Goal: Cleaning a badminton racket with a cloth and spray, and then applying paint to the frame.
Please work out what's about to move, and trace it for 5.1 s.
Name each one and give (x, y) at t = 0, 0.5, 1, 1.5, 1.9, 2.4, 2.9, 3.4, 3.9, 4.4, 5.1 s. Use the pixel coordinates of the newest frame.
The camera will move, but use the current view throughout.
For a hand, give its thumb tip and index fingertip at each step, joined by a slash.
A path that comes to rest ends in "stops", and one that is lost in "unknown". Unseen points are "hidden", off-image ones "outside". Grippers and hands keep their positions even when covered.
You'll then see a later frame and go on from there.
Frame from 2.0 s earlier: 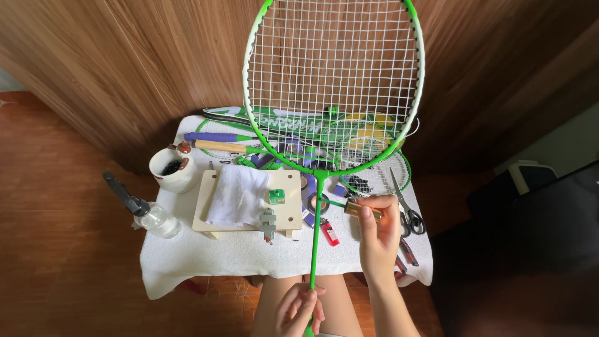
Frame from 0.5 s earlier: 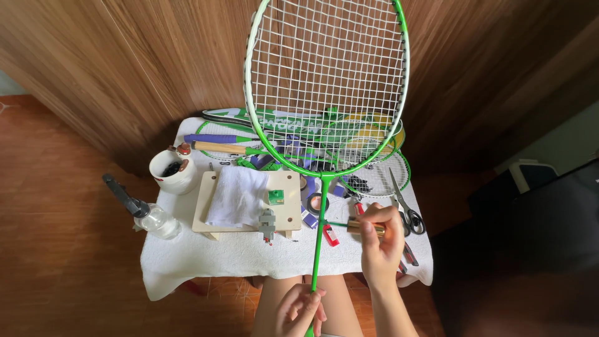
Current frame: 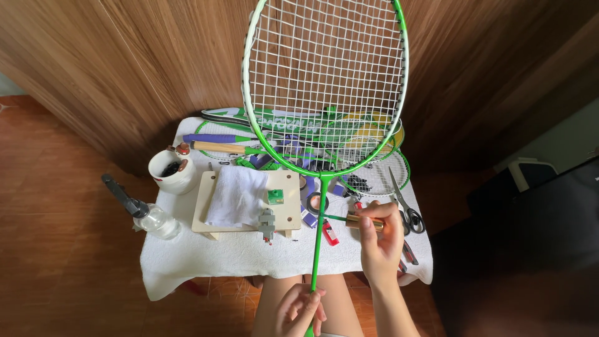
green and white badminton racket with bare wooden handle: (326, 177) (323, 177) (322, 177) (323, 177) (315, 174) (316, 175) stops
small green paint brush with gold cap handle: (356, 221) (356, 228) (353, 210) (354, 219) (357, 208) (342, 221) (347, 213) (347, 214) (335, 212) (329, 214) (343, 212)
left hand: (316, 295)/(323, 297) (314, 296)/(322, 297) (313, 296)/(322, 298) (313, 297)/(321, 298) (304, 291)/(319, 297) (301, 292)/(320, 300) stops
right hand: (362, 218)/(366, 219) (362, 219)/(364, 220) (358, 212)/(362, 208) (361, 215)/(364, 214) (357, 219)/(371, 212) (341, 229)/(352, 223) (357, 213)/(356, 209) (351, 223)/(360, 216) (341, 224)/(348, 215) (341, 216)/(337, 209) (355, 211)/(351, 207)

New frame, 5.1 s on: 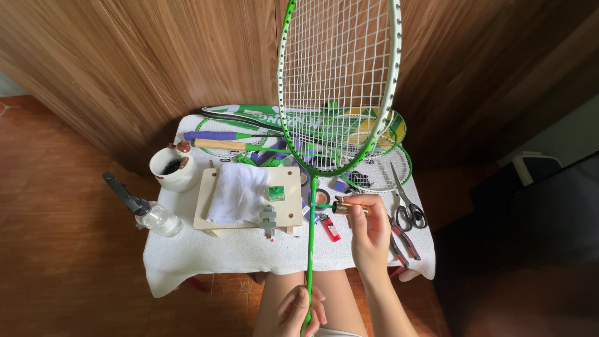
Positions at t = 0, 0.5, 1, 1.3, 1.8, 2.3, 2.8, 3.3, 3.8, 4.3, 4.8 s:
small green paint brush with gold cap handle: (343, 208) (350, 217) (347, 215) (346, 217) (344, 227) (351, 207) (347, 212) (348, 211) (344, 223) (342, 225) (348, 223)
right hand: (355, 207)/(350, 203) (362, 211)/(358, 210) (358, 214)/(356, 211) (354, 217)/(357, 211) (352, 221)/(354, 218) (362, 206)/(360, 202) (358, 210)/(356, 206) (357, 210)/(355, 207) (354, 219)/(354, 215) stops

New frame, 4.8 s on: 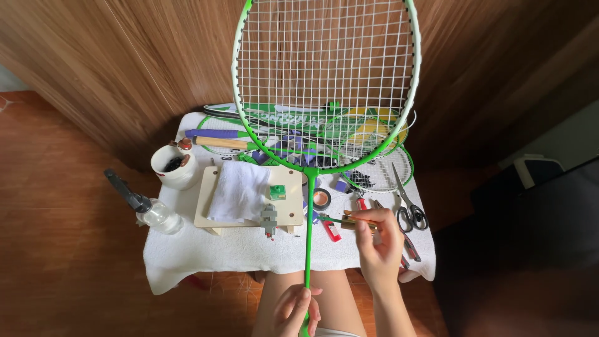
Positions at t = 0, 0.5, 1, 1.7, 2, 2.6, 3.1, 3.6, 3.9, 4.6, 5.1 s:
green and white badminton racket with bare wooden handle: (312, 172) (309, 172) (306, 173) (306, 173) (310, 174) (311, 175) (314, 175) (266, 139) (267, 130) (258, 160) (251, 177)
small green paint brush with gold cap handle: (350, 223) (345, 224) (348, 223) (343, 226) (350, 225) (347, 215) (352, 213) (370, 222) (398, 252) (375, 226) (290, 178)
left hand: (306, 292)/(319, 295) (303, 292)/(319, 296) (303, 294)/(317, 292) (303, 295)/(316, 291) (304, 295)/(317, 292) (306, 296)/(317, 293) (307, 296)/(318, 294) (273, 250)/(292, 256) (266, 233)/(281, 242) (257, 259)/(275, 257) (260, 282)/(280, 273)
right hand: (358, 221)/(358, 217) (356, 221)/(354, 217) (351, 229)/(360, 218) (348, 233)/(356, 223) (356, 230)/(364, 220) (358, 214)/(357, 215) (365, 211)/(363, 210) (383, 222)/(374, 221) (409, 254)/(400, 252) (374, 233)/(377, 222) (298, 181)/(286, 163)

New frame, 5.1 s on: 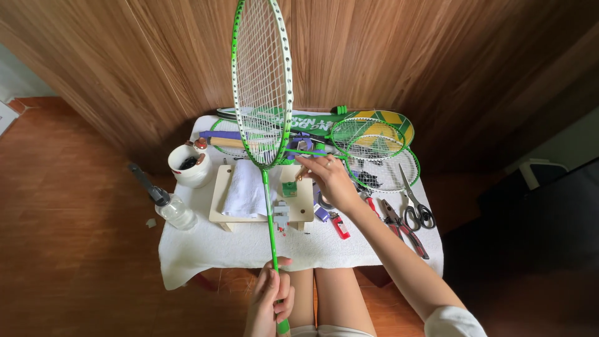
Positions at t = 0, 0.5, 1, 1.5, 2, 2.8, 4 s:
green and white badminton racket with bare wooden handle: (265, 171) (256, 171) (257, 173) (259, 172) (271, 163) (300, 161) (303, 161)
small green paint brush with gold cap handle: (301, 173) (295, 172) (293, 176) (298, 169) (315, 168) (325, 194) (330, 192)
left hand: (272, 270)/(291, 263) (269, 268)/(287, 259) (268, 268)/(287, 260) (269, 268)/(288, 259) (279, 256)/(297, 247) (306, 258)/(324, 252) (309, 261)/(326, 255)
right hand: (309, 176)/(298, 158) (302, 176)/(288, 157) (299, 180)/(283, 163) (302, 169)/(297, 149) (323, 163)/(314, 164) (326, 205)/(337, 195) (335, 201)/(340, 194)

